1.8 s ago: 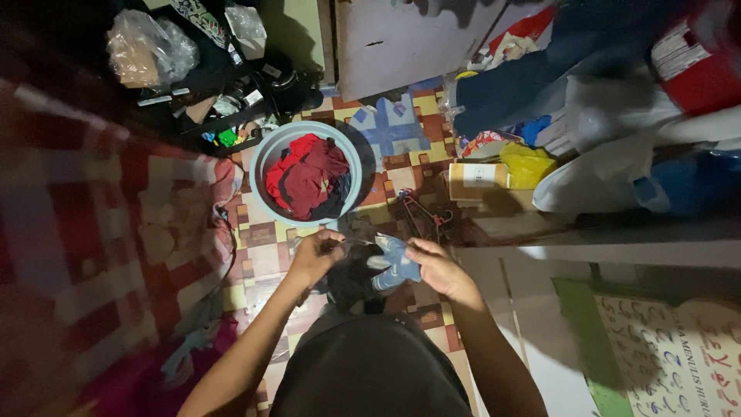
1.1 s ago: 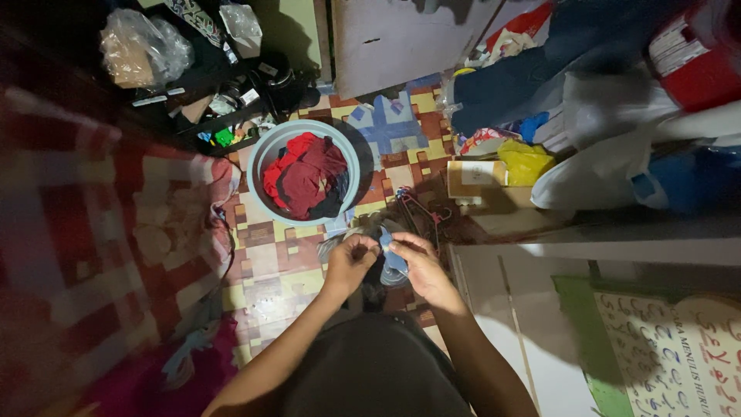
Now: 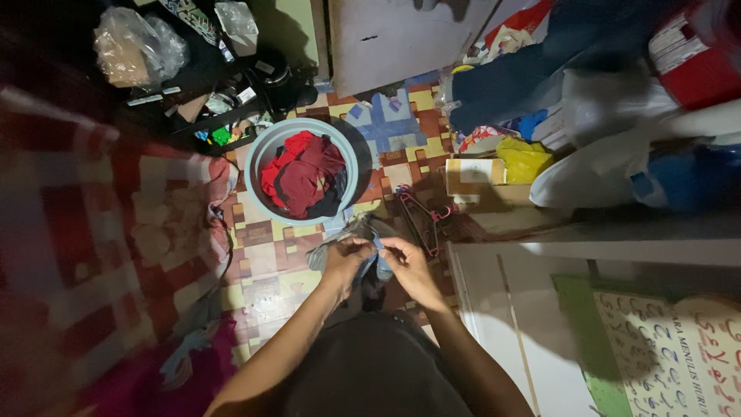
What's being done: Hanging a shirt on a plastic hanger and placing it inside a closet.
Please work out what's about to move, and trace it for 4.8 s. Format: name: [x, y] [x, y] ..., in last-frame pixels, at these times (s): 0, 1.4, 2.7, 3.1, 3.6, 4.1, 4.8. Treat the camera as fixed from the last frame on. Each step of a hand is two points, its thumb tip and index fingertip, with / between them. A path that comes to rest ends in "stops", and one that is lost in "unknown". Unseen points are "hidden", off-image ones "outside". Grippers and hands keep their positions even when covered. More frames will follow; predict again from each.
grey, cream and blue batik shirt: [366, 253] [369, 255] [371, 257] [371, 257] [371, 258] [351, 258] [383, 266]
left hand: [371, 247]/[371, 247] [372, 250]/[373, 249] [377, 250]/[379, 247] [375, 250]/[378, 247] [375, 252]/[380, 249] [391, 278]/[391, 278] [363, 244]/[374, 249]
right hand: [382, 253]/[379, 243] [383, 251]/[378, 247] [387, 248]/[386, 245] [386, 248]/[384, 246] [390, 249]/[386, 248] [391, 253]/[376, 246] [392, 331]/[382, 326]

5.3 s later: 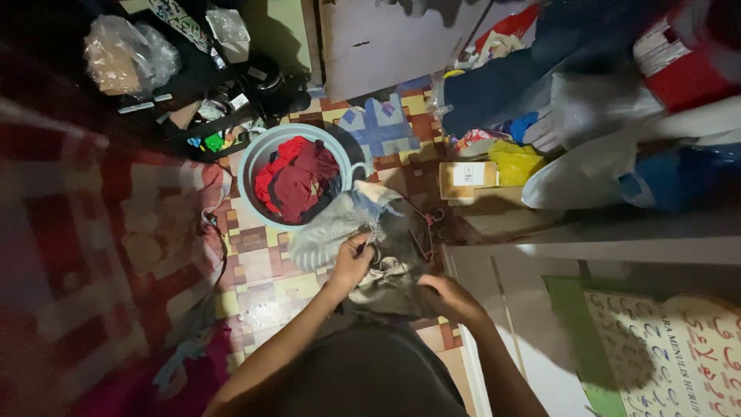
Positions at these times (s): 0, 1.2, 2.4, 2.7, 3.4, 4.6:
grey, cream and blue batik shirt: [373, 249] [380, 223] [381, 219] [379, 218] [392, 215] [377, 217]
mint green plastic hanger: [359, 180] [415, 180] [410, 179] [421, 174] [417, 176] [401, 167]
left hand: [370, 247]/[378, 239] [356, 262]/[354, 242] [370, 167]/[366, 176] [356, 192]/[353, 181] [358, 184]/[355, 180] [370, 184]/[369, 156]
right hand: [421, 291]/[418, 290] [426, 172]/[421, 178] [426, 161]/[421, 164] [434, 158]/[430, 166] [436, 159]/[432, 168] [422, 186]/[442, 169]

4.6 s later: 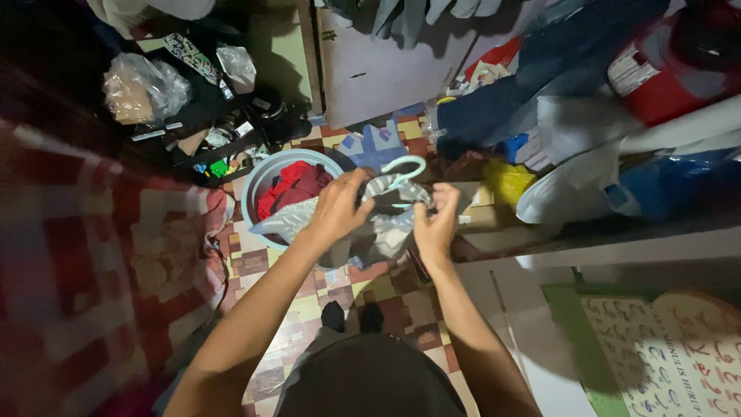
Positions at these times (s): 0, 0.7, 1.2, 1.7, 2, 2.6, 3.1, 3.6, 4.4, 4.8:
grey, cream and blue batik shirt: [377, 232] [381, 227] [396, 231] [394, 218] [388, 211] [373, 204] [399, 217] [396, 223] [390, 218] [394, 217]
mint green plastic hanger: [399, 185] [410, 187] [406, 189] [441, 176] [455, 165] [441, 165] [410, 174] [406, 175] [389, 170] [396, 175]
left hand: [371, 201]/[370, 175] [373, 196]/[369, 173] [374, 197]/[365, 181] [314, 182]/[306, 163] [286, 178]/[287, 167] [283, 165]/[280, 160] [390, 192]/[380, 164] [376, 185]/[382, 173] [394, 176]/[394, 160] [399, 179]/[401, 167]
right hand: [419, 204]/[438, 187] [427, 168]/[426, 162] [419, 171]/[417, 166] [456, 150]/[453, 149] [483, 140]/[479, 139] [460, 141]/[457, 140] [425, 147]/[422, 146] [429, 177]/[427, 163] [443, 191]/[443, 187] [454, 193]/[453, 191]

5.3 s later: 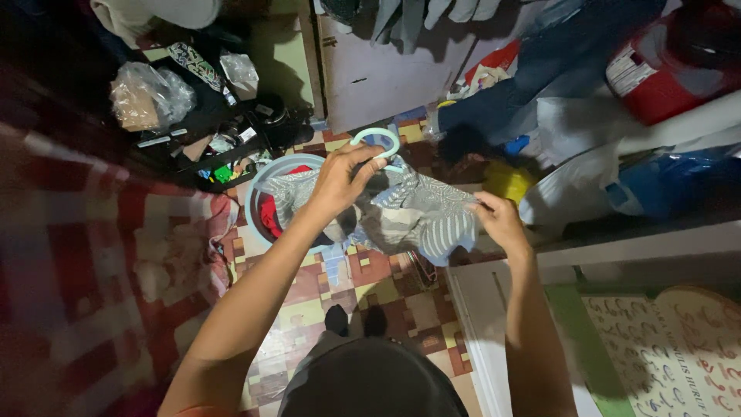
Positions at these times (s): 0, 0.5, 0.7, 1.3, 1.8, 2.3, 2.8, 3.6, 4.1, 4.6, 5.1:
grey, cream and blue batik shirt: [391, 215] [387, 218] [387, 218] [412, 224] [457, 248] [492, 274] [546, 310] [616, 388] outside outside outside
mint green plastic hanger: [380, 162] [393, 167] [401, 166] [441, 178] [481, 221] [523, 256] [570, 296] [657, 381] outside outside outside
left hand: [383, 164]/[384, 152] [397, 170]/[398, 156] [381, 172]/[383, 157] [412, 193]/[405, 160] [424, 209]/[427, 197] [470, 234]/[471, 225] [517, 268]/[518, 261] [600, 334]/[601, 327] [686, 413]/[690, 407] outside outside
right hand: [468, 206]/[468, 198] [439, 191]/[441, 183] [446, 192]/[448, 184] [477, 212]/[478, 205] [509, 267]/[511, 258] [548, 309]/[556, 299] [596, 353]/[606, 345] outside outside outside outside

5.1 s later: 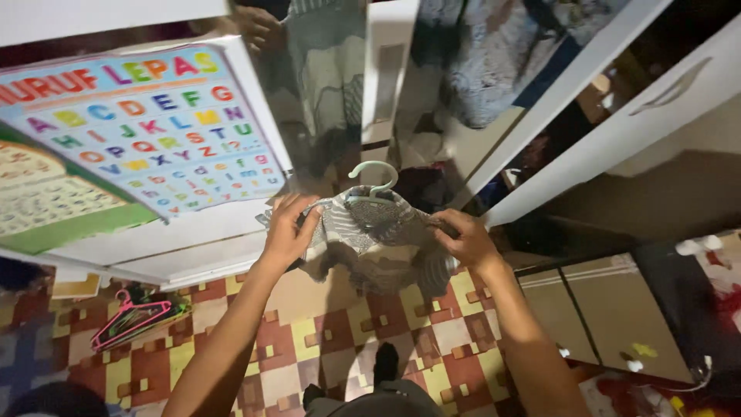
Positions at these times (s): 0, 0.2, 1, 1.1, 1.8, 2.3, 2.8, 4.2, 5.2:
grey, cream and blue batik shirt: [373, 241] [386, 243] [462, 214] [465, 208] [437, 128] [434, 58] [424, 9] outside outside
mint green plastic hanger: [373, 192] [386, 193] [462, 152] [459, 146] [446, 30] outside outside outside outside
left hand: [319, 209]/[317, 201] [332, 207]/[331, 200] [410, 167]/[411, 153] [408, 170]/[411, 147] [381, 162]/[380, 143] [376, 146]/[376, 129] [369, 151]/[369, 135] [352, 215]/[357, 207] [338, 205]/[352, 197]
right hand: [434, 231]/[435, 218] [448, 241]/[448, 225] [533, 202]/[545, 188] [532, 196]/[544, 180] [505, 106]/[515, 99] [496, 11]/outside outside outside outside

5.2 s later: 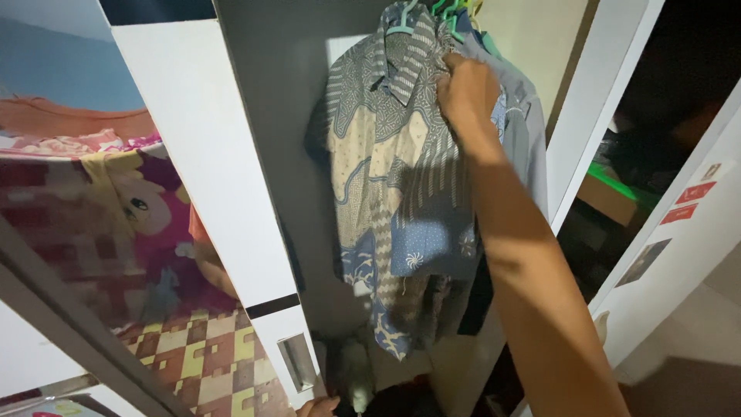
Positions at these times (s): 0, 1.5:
grey, cream and blue batik shirt: [401, 174] [448, 131]
left hand: [311, 391]/[329, 378] [382, 369]/[367, 344]
right hand: [443, 78]/[443, 61] [461, 257]/[465, 237]

